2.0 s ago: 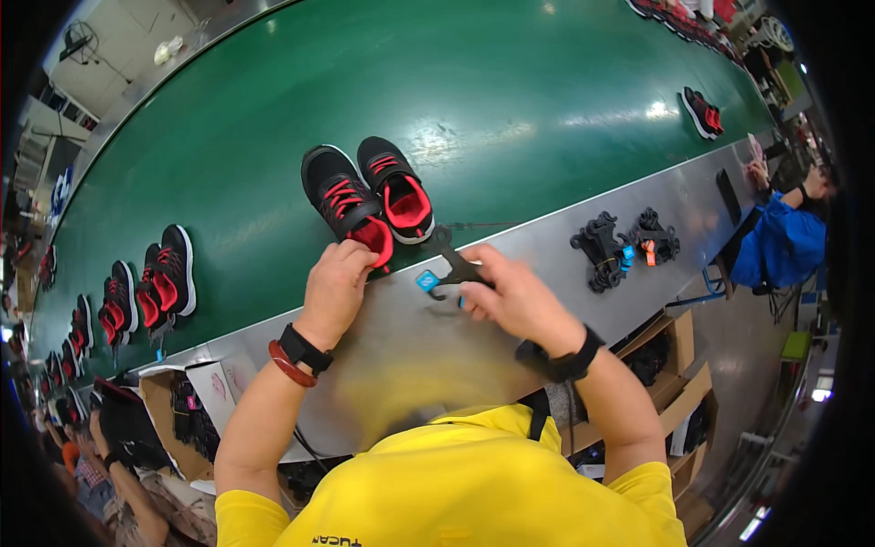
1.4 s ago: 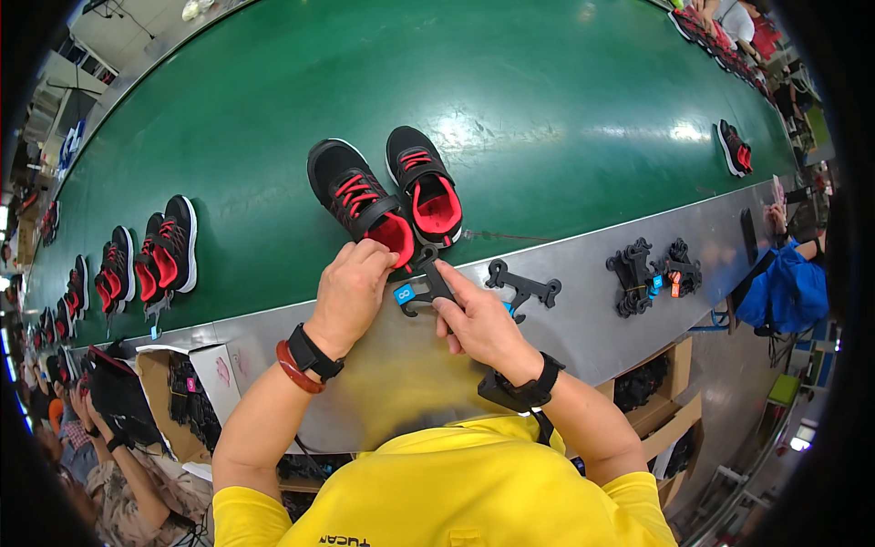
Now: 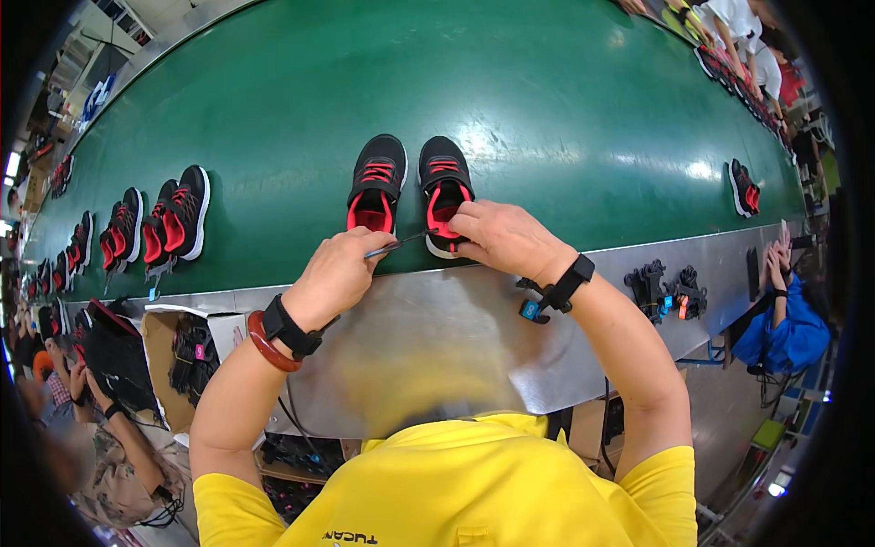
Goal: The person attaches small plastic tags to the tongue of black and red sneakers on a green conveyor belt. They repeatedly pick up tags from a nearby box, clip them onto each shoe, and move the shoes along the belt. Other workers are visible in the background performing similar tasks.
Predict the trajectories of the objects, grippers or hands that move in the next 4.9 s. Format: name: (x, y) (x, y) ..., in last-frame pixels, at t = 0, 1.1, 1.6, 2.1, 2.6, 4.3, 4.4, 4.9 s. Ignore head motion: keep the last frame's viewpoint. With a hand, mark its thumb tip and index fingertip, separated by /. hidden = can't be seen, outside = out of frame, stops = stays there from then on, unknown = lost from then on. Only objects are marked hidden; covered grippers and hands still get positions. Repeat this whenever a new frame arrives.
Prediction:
black and red sneaker: (376, 189) (390, 185) (371, 160) (339, 161) (339, 161) hidden hidden hidden
black and red sneaker: (446, 194) (450, 173) (422, 146) (400, 168) stops
black plastic hanger tag with blue label: (392, 248) (407, 253) (415, 251) (374, 218) (374, 218) hidden hidden hidden
black plastic hanger tag with blue label: (536, 301) (536, 301) (533, 294) (530, 287) (563, 294) stops
left hand: (379, 254)/(393, 241) (379, 264)/(396, 241) (376, 267)/(395, 230) (399, 276)/(418, 255) (368, 230)/(363, 229) (562, 383)/(571, 384) (561, 383)/(571, 385) (540, 375)/(552, 381)
right hand: (456, 254)/(466, 235) (441, 225)/(454, 212) (447, 222)/(440, 200) (535, 287)/(538, 276) (555, 297)/(562, 294) (567, 374)/(565, 373) (566, 373)/(563, 372) (573, 364)/(598, 347)

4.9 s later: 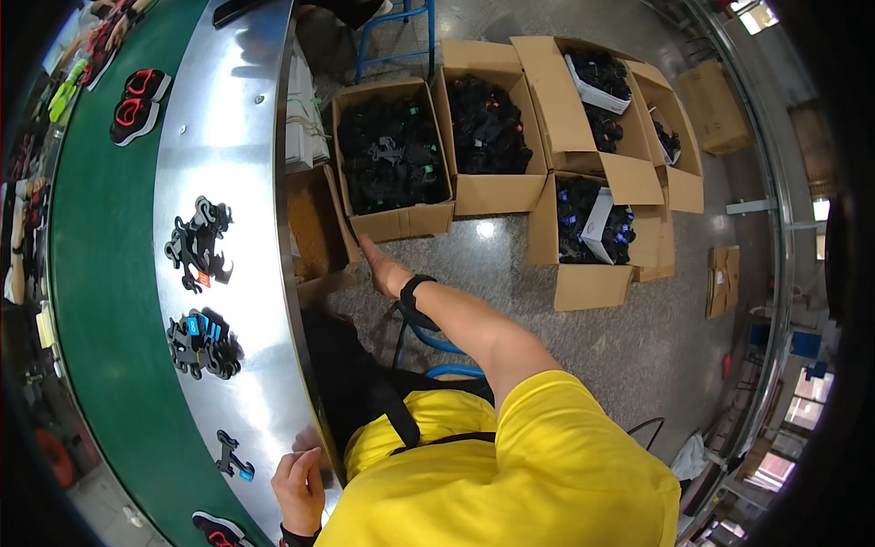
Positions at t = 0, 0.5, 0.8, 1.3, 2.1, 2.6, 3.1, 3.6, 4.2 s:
left hand: (310, 462)/(315, 453) (309, 455)/(313, 445) (313, 455)/(310, 442) (316, 435)/(316, 424) (312, 445)/(312, 436) (308, 462)/(309, 453) (299, 456)/(301, 447) (295, 442)/(298, 433) (286, 456)/(290, 448)
right hand: (379, 278)/(360, 239) (436, 289)/(435, 275) (449, 298)/(445, 286) (419, 291)/(416, 295) (419, 304)/(417, 302) (422, 300)/(418, 301) (402, 303)/(398, 304) (389, 292)/(384, 295) (399, 301)/(396, 302)

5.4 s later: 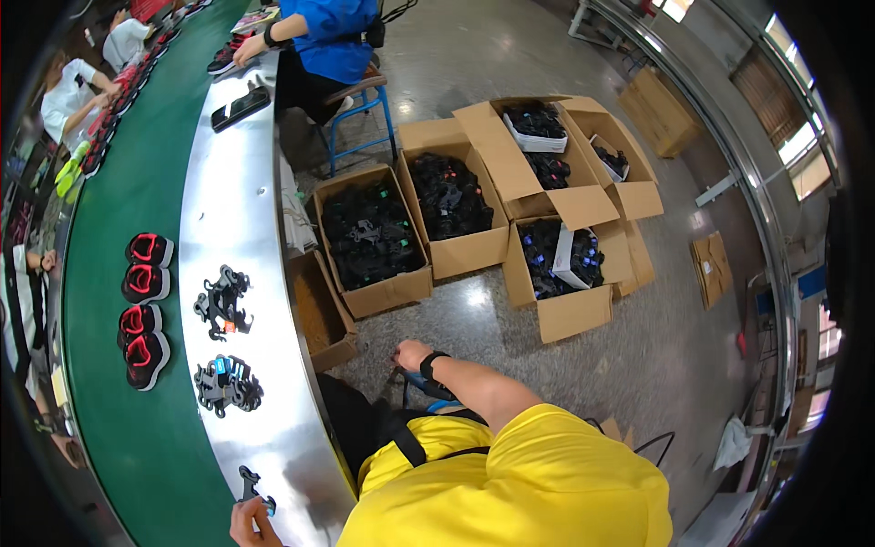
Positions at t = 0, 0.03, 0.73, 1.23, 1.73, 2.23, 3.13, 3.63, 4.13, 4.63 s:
black and red sneaker: (146, 361) (146, 361) (146, 361) (146, 361) (146, 361) (146, 361) (174, 412) (184, 487) (195, 503) (198, 510)
black plastic hanger tag with blue label: (253, 488) (253, 488) (253, 488) (253, 488) (253, 488) (253, 488) (246, 485) (226, 489) stops
left hand: (257, 508)/(258, 501) (257, 509)/(259, 502) outside (331, 514)/(331, 506) (351, 519)/(354, 514) (212, 507)/(209, 502) (194, 431)/(183, 421) (218, 494)/(206, 485) (234, 496)/(224, 491) (233, 501)/(224, 495)
right hand: (393, 359)/(397, 357) (396, 360)/(400, 358) (348, 346)/(343, 344) (292, 518)/(290, 517) (333, 531)/(325, 537) (281, 483)/(272, 485) (257, 484)/(258, 480) (231, 482)/(221, 480) (232, 477)/(221, 469) (239, 482)/(227, 476)

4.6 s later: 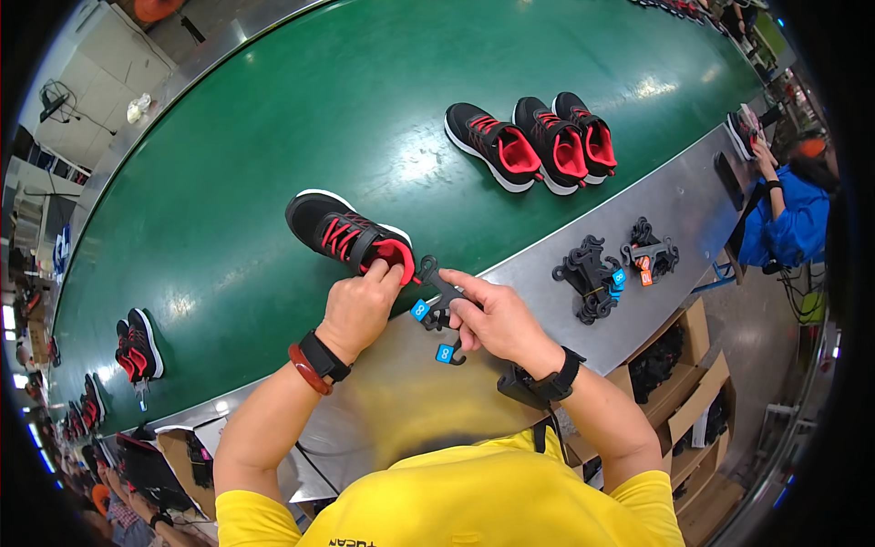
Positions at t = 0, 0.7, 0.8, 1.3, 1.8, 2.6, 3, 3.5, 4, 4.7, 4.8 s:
black and red sneaker: (350, 237) (376, 222) (370, 222) (359, 229) (353, 236) (298, 237) (268, 256) stops
black and red sneaker: (492, 146) (492, 146) (472, 150) (467, 190) (445, 203) (327, 225) stops
black plastic hanger tag with blue label: (439, 293) (413, 303) (410, 282) (387, 281) (384, 284) (282, 325) stops
black and red sneaker: (550, 144) (550, 144) (550, 144) (550, 144) (550, 144) (550, 144) (550, 144) (453, 194) (425, 214) (398, 216) (395, 220)
black and red sneaker: (585, 137) (585, 137) (585, 137) (585, 137) (585, 137) (585, 137) (585, 137) (585, 137) (585, 137) (585, 137) (516, 169)
black plastic hanger tag with blue label: (450, 339) (450, 339) (450, 339) (450, 339) (450, 339) (450, 339) (445, 301) (523, 282) (484, 295) (456, 287) (449, 281)
left hand: (392, 284)/(396, 271) (393, 292)/(408, 264) (387, 291)/(399, 264) (358, 297)/(378, 278) (354, 299)/(373, 281) (289, 307)/(311, 270) (475, 219)/(492, 206) (465, 248)/(467, 240) (449, 270)/(457, 257) (428, 285)/(433, 271) (424, 282)/(435, 259)
right hand: (454, 307)/(439, 278) (456, 257)/(452, 230) (486, 218)/(481, 191) (458, 250)/(463, 231) (423, 275)/(434, 250) (454, 314)/(434, 265) (448, 311)/(445, 283) (521, 301)/(518, 276) (496, 305)/(486, 278) (497, 248)/(493, 220) (533, 226)/(526, 191)

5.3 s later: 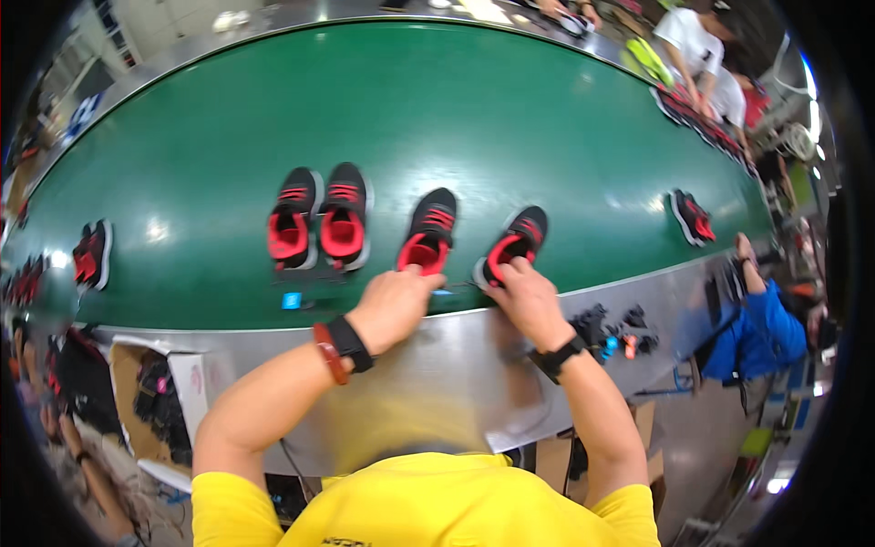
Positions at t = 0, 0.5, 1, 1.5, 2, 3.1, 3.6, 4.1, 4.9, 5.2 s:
black and red sneaker: (428, 235) (422, 236) (410, 219) (417, 235) stops
black and red sneaker: (513, 248) (507, 252) (476, 226) (481, 241) stops
black plastic hanger tag with blue label: (451, 287) (448, 296) (437, 295) (468, 313) stops
bundle of black hanger tags with blue labels: (595, 332) (595, 332) (595, 332) (595, 332) (610, 344) (548, 364) (543, 380) (554, 340) (519, 394) (521, 369)
tan rubber band: hidden hidden hidden hidden hidden hidden hidden hidden (537, 363) (568, 385)
left hand: (418, 295)/(441, 282) (412, 298)/(430, 289) (378, 292)/(416, 268) (420, 351)/(453, 344) (565, 333)/(610, 319) (511, 377)/(533, 346) (524, 400)/(528, 367) (539, 345)/(540, 361) (509, 414)/(517, 380) (511, 395)/(511, 371)
right hand: (492, 291)/(503, 278) (469, 301)/(485, 287) (455, 303)/(451, 264) (474, 385)/(482, 365) (579, 373)/(597, 362) (535, 376)/(563, 335) (538, 394)/(538, 364) (550, 364)/(558, 337) (545, 370)/(550, 360) (573, 379)/(576, 372)

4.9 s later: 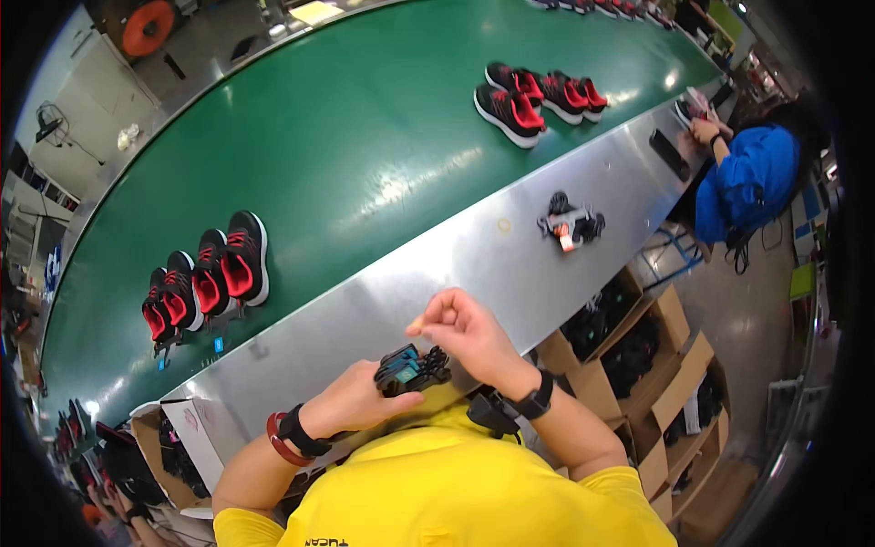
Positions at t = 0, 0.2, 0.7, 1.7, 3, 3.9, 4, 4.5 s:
bundle of black hanger tags with blue labels: (410, 369) (384, 343) (430, 315) (434, 332) (436, 310) stops
tan rubber band: (414, 327) (480, 335) hidden hidden hidden hidden hidden hidden
tan rubber band: (503, 224) (503, 224) (503, 224) (503, 224) (510, 249) hidden hidden hidden
left hand: (419, 392)/(417, 351) (401, 373)/(396, 345) (417, 322)/(411, 331) (373, 339)/(380, 304) (457, 192)/(466, 191) (336, 207)/(350, 204) (392, 228)/(428, 227) outside/(581, 436)
right hand: (431, 331)/(431, 317) (483, 325)/(483, 314) (545, 319)/(541, 317) (423, 344)/(432, 323) (513, 265)/(509, 256) (553, 273)/(548, 272) (566, 299)/(559, 302) (510, 314)/(508, 289)

